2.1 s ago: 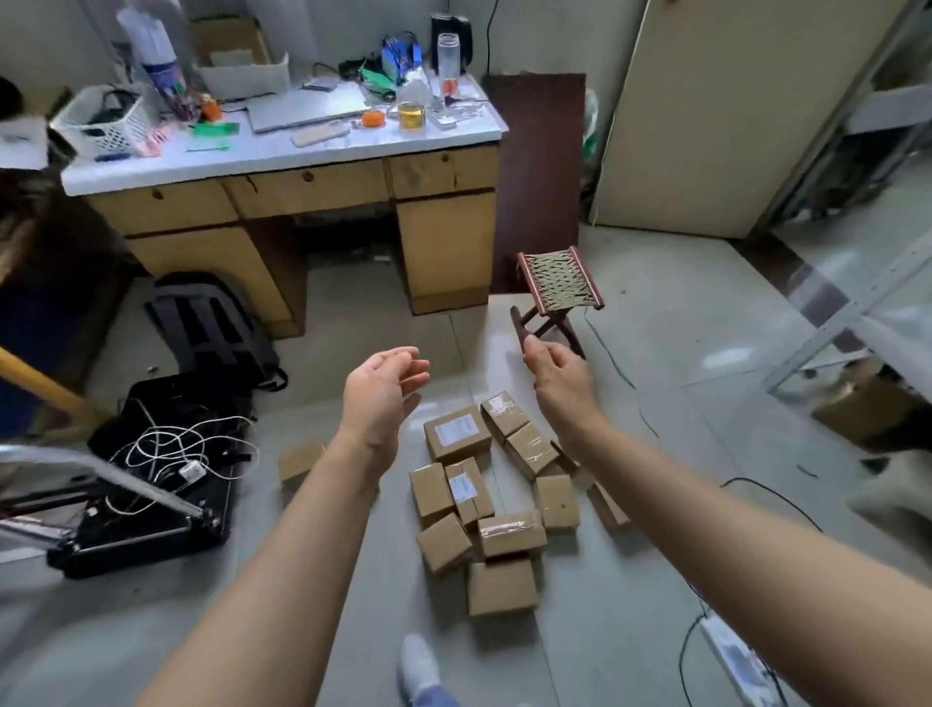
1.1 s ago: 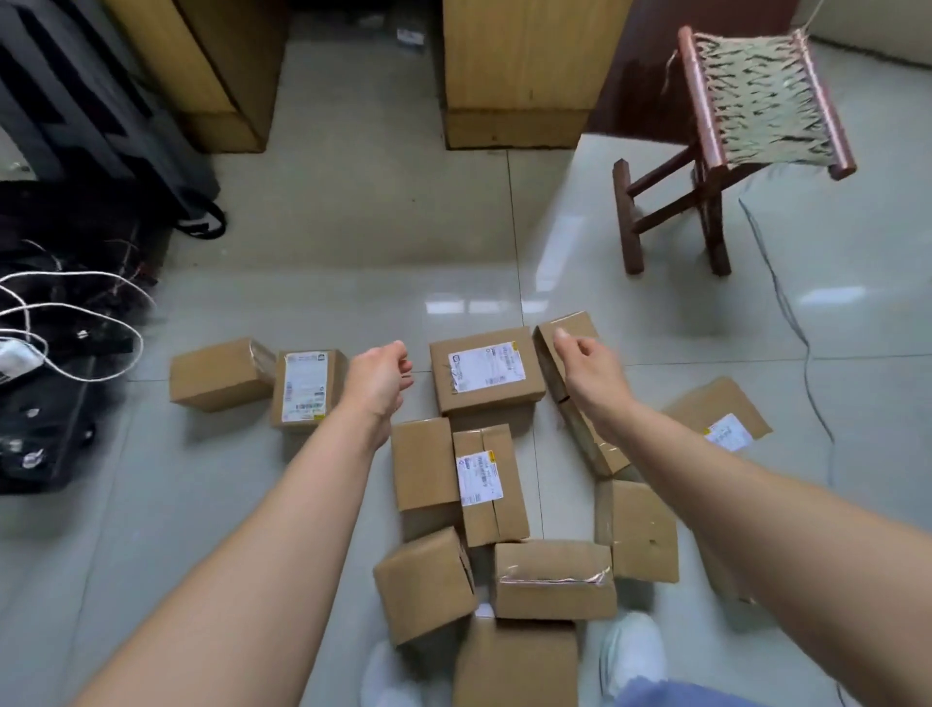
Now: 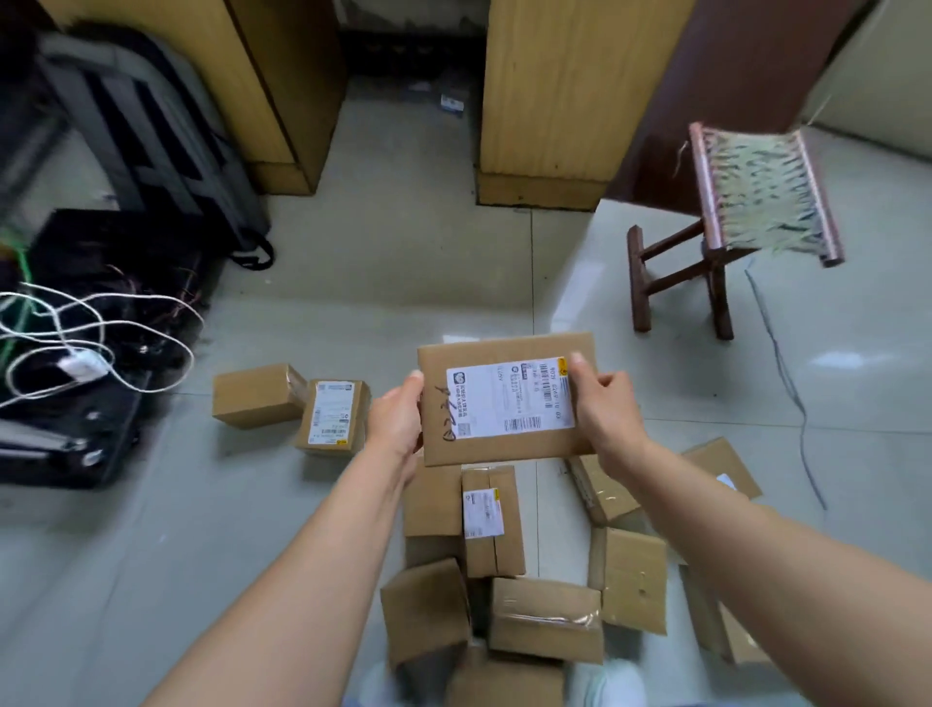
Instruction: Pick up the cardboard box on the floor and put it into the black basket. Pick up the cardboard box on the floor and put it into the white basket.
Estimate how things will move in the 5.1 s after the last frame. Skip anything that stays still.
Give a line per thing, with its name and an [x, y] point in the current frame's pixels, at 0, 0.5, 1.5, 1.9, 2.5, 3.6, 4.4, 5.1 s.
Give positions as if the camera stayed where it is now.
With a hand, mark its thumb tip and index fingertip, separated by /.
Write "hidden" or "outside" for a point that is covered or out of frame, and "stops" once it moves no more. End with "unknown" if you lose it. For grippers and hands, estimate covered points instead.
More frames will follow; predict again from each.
cardboard box with large label and handwriting: [507, 398] [195, 139] hidden hidden hidden hidden hidden hidden

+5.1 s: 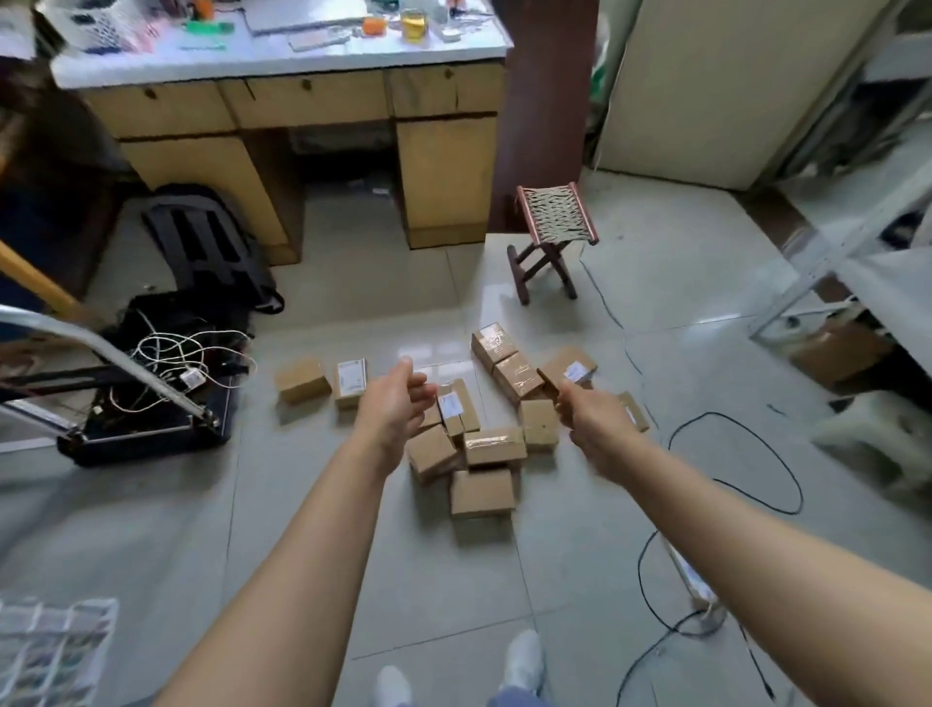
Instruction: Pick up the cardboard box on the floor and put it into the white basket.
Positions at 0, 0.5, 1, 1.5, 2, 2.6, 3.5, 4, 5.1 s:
cardboard box with clear tape seam: [495, 446] [495, 446] [495, 446] [496, 447] [507, 419] [432, 302] [113, 381] outside outside
left hand: [408, 362]/[430, 381] [393, 355]/[407, 369] [444, 383]/[451, 389] [475, 422]/[471, 442] [470, 399]/[477, 408] [353, 268]/[375, 284] outside outside outside
right hand: [557, 380]/[551, 404] [490, 352]/[489, 368] [503, 382]/[504, 394] [522, 425]/[523, 441] [534, 381]/[535, 407] [488, 224]/[473, 271] [84, 244]/[129, 268] outside outside

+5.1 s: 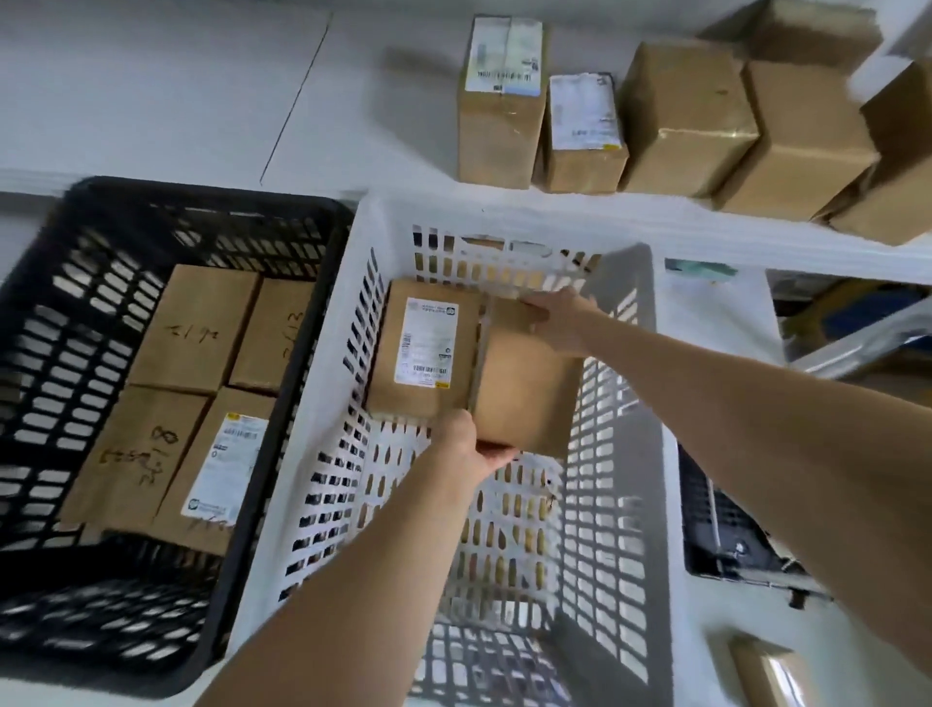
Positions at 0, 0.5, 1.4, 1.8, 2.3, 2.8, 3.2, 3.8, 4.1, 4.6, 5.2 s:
left hand: [470, 426]/[483, 423] [465, 394]/[487, 391] outside unknown
right hand: [534, 319]/[517, 291] [538, 340]/[525, 294] outside unknown

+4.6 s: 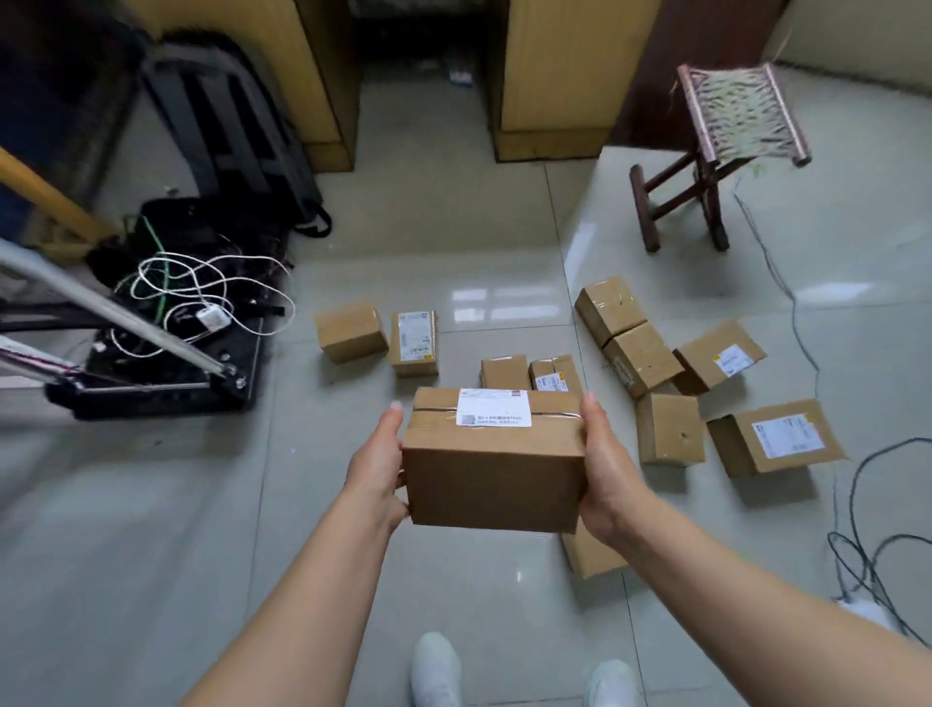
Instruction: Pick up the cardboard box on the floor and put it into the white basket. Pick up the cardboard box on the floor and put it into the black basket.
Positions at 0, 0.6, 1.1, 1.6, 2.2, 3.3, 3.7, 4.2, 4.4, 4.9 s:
cardboard box with blue-marked label: [495, 458] [250, 434] hidden hidden hidden hidden outside stops
right hand: [581, 397]/[539, 420] [469, 19]/[419, 228] unknown

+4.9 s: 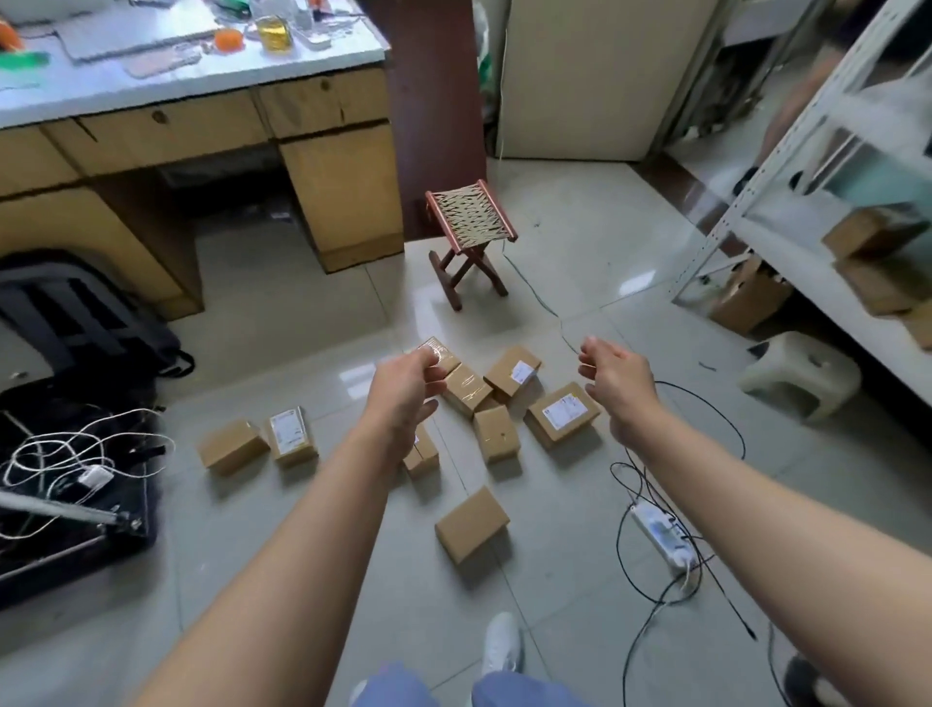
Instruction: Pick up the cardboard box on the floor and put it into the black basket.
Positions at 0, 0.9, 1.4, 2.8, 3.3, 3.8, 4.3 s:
cardboard box marked 2615: [562, 413] [562, 413] [570, 396] [472, 168] [397, 165] [131, 351] hidden
left hand: [433, 358]/[443, 363] [545, 333]/[549, 334] [544, 394]/[549, 397] [402, 140]/[417, 161] [268, 141]/[308, 164] outside unknown
right hand: [584, 338]/[579, 367] [609, 313]/[611, 336] [587, 372]/[590, 386] [536, 119]/[516, 165] [455, 58]/[444, 140] [168, 231]/[188, 263] unknown

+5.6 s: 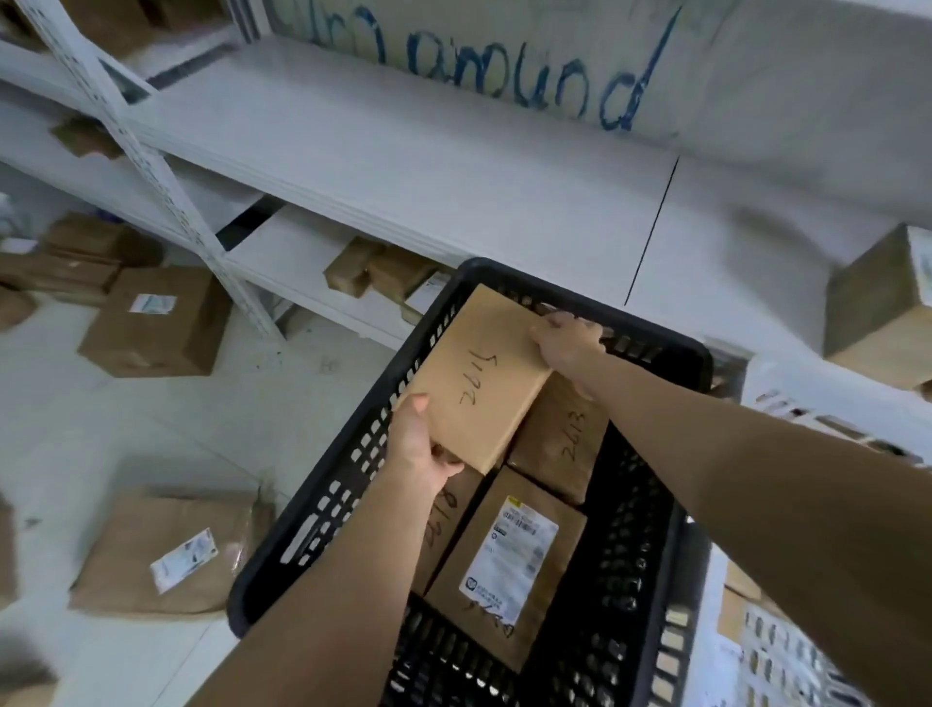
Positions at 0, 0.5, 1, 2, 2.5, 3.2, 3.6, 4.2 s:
cardboard box marked 2615: [478, 376] [487, 365] [496, 360] hidden hidden hidden hidden hidden
left hand: [436, 400]/[438, 400] [444, 378]/[448, 386] [510, 286]/[516, 298] unknown
right hand: [541, 324]/[545, 311] [542, 337]/[574, 329] [584, 286]/[578, 304] unknown

